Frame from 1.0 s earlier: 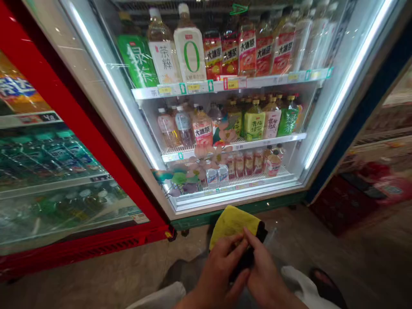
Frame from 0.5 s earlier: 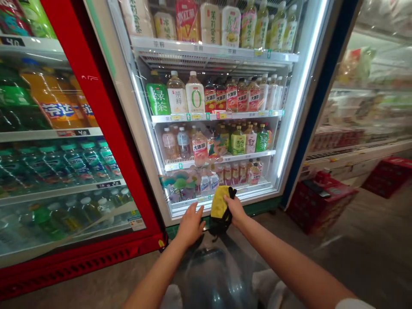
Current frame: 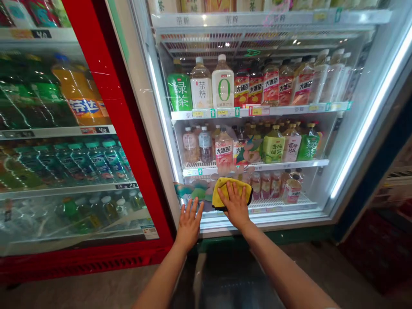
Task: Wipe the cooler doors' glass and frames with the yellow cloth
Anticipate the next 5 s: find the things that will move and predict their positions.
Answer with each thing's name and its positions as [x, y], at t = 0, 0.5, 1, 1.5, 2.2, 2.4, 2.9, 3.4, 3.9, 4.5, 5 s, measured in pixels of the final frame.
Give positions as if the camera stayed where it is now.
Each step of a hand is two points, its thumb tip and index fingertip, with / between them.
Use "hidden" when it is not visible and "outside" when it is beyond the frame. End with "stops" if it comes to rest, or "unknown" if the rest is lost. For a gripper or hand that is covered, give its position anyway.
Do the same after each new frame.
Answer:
yellow cloth with black trim: [232, 193] [235, 194] [227, 196] [217, 207] [212, 213] [198, 222] [200, 235] [202, 239] [212, 235] [214, 227] [237, 230]
left hand: [195, 222]/[203, 203] [197, 219]/[206, 203] [204, 216]/[208, 201] [192, 226]/[197, 208] [175, 245]/[186, 226] [171, 246]/[182, 229] [168, 256]/[182, 236] [171, 258]/[181, 239] [174, 262]/[182, 241] [185, 253]/[192, 233] [194, 245]/[202, 227]
right hand: [225, 207]/[217, 190] [228, 210]/[222, 193] [226, 207]/[218, 194] [222, 213]/[210, 210] [208, 222]/[195, 218] [199, 229]/[184, 226] [201, 241]/[185, 240] [203, 246]/[189, 243] [211, 243]/[197, 240] [215, 235]/[202, 233] [234, 236]/[222, 232]

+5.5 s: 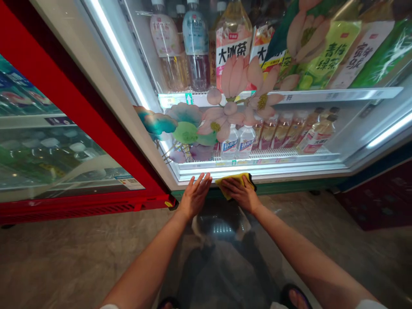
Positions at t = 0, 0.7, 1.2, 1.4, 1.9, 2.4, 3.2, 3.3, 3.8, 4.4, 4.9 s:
yellow cloth with black trim: [235, 185] [266, 175] [268, 179] [272, 169] [290, 169] [299, 169] [327, 163] [322, 163] [340, 153] [346, 161] [348, 158]
left hand: [200, 194]/[211, 178] [219, 189]/[231, 175] [235, 186]/[248, 173] [239, 185]/[253, 172] [248, 181]/[266, 167] [263, 182]/[279, 168] [283, 176]/[301, 165] [286, 175]/[303, 164] [298, 174]/[316, 161] [307, 172]/[329, 159] [307, 170]/[331, 156]
right hand: [234, 189]/[221, 186] [258, 181]/[247, 175] [264, 182]/[254, 175] [268, 176]/[258, 167] [281, 179]/[283, 163] [286, 179]/[300, 162] [314, 169]/[334, 155] [314, 168]/[332, 155] [328, 162]/[347, 149] [337, 165]/[358, 154] [339, 163]/[361, 151]

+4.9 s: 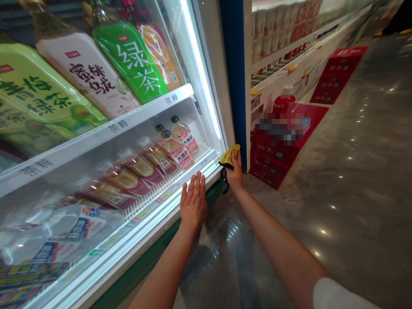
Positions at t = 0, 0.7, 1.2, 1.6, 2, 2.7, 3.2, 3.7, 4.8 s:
yellow cloth with black trim: [229, 157] [218, 163] [213, 170] [204, 181] [190, 194] [167, 210] [161, 223] [144, 238] outside
left hand: [201, 198]/[204, 176] [193, 199]/[196, 177] [182, 209]/[183, 187] [171, 225]/[171, 201] [154, 240]/[155, 215] [135, 265]/[130, 241] [118, 282]/[108, 261] outside/[64, 307] outside
right hand: [227, 164]/[232, 147] [218, 171]/[215, 149] [212, 179]/[204, 159] [205, 191]/[187, 175] [173, 214]/[173, 189] [161, 225]/[144, 221] [158, 237]/[131, 244] [140, 253]/[106, 270] outside

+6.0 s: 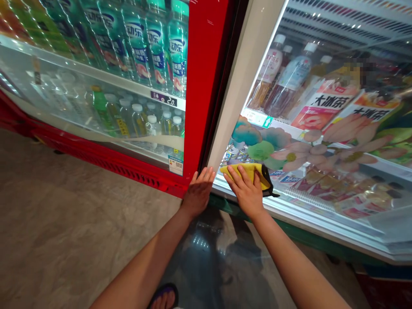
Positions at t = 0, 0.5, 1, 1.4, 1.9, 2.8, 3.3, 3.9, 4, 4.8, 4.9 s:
yellow cloth with black trim: [247, 177] [236, 181] [232, 169] [238, 159] [244, 166] [276, 180] [284, 188] [310, 191] [311, 195] [351, 199] [340, 204]
left hand: [205, 191]/[215, 174] [200, 189]/[209, 171] [198, 186]/[205, 169] [200, 184]/[207, 168] [203, 182]/[208, 165] [231, 178]/[240, 160] [245, 180]/[261, 165] [264, 178]/[294, 165] [265, 179]/[295, 167] [281, 194]/[307, 185] [283, 194]/[313, 187]
right hand: [232, 188]/[223, 177] [221, 184]/[211, 174] [220, 179]/[208, 168] [224, 172]/[212, 159] [226, 174]/[215, 161] [257, 185]/[248, 172] [269, 190]/[261, 178] [290, 193]/[285, 181] [291, 195]/[284, 183] [324, 202]/[320, 187] [321, 205]/[316, 191]

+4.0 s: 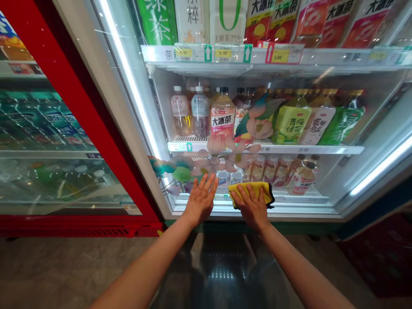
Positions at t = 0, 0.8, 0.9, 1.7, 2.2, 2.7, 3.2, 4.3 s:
yellow cloth with black trim: [251, 194] [279, 186] [275, 193] [301, 193] [308, 190] [335, 186] [353, 186] [376, 170]
left hand: [208, 196]/[216, 181] [230, 202]/[242, 188] [232, 202]/[245, 189] [256, 196]/[270, 182] [276, 195]/[295, 183] [291, 195]/[312, 183] [310, 194]/[336, 182] [323, 189]/[355, 176]
right hand: [238, 200]/[228, 192] [265, 196]/[254, 186] [264, 199]/[253, 189] [288, 197]/[282, 185] [300, 193]/[295, 181] [320, 189]/[327, 175] [343, 184]/[357, 175] [370, 169]/[388, 160]

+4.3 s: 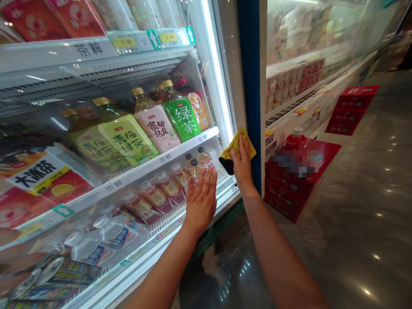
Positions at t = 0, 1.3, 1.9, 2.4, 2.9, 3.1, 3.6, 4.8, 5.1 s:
yellow cloth with black trim: [237, 150] [212, 172] [190, 176] [172, 192] [134, 224] [146, 214] [133, 233] [34, 284] outside
left hand: [211, 194]/[216, 172] [174, 212]/[169, 192] [133, 245]/[116, 226] [112, 266]/[85, 252] [94, 277]/[56, 271] [84, 286]/[42, 282] [64, 302]/[15, 303] outside outside
right hand: [233, 152]/[239, 137] [202, 177]/[192, 161] [176, 192]/[167, 175] [157, 209]/[144, 193] [127, 241]/[99, 238] [134, 239]/[108, 236] [122, 255]/[97, 253] outside outside

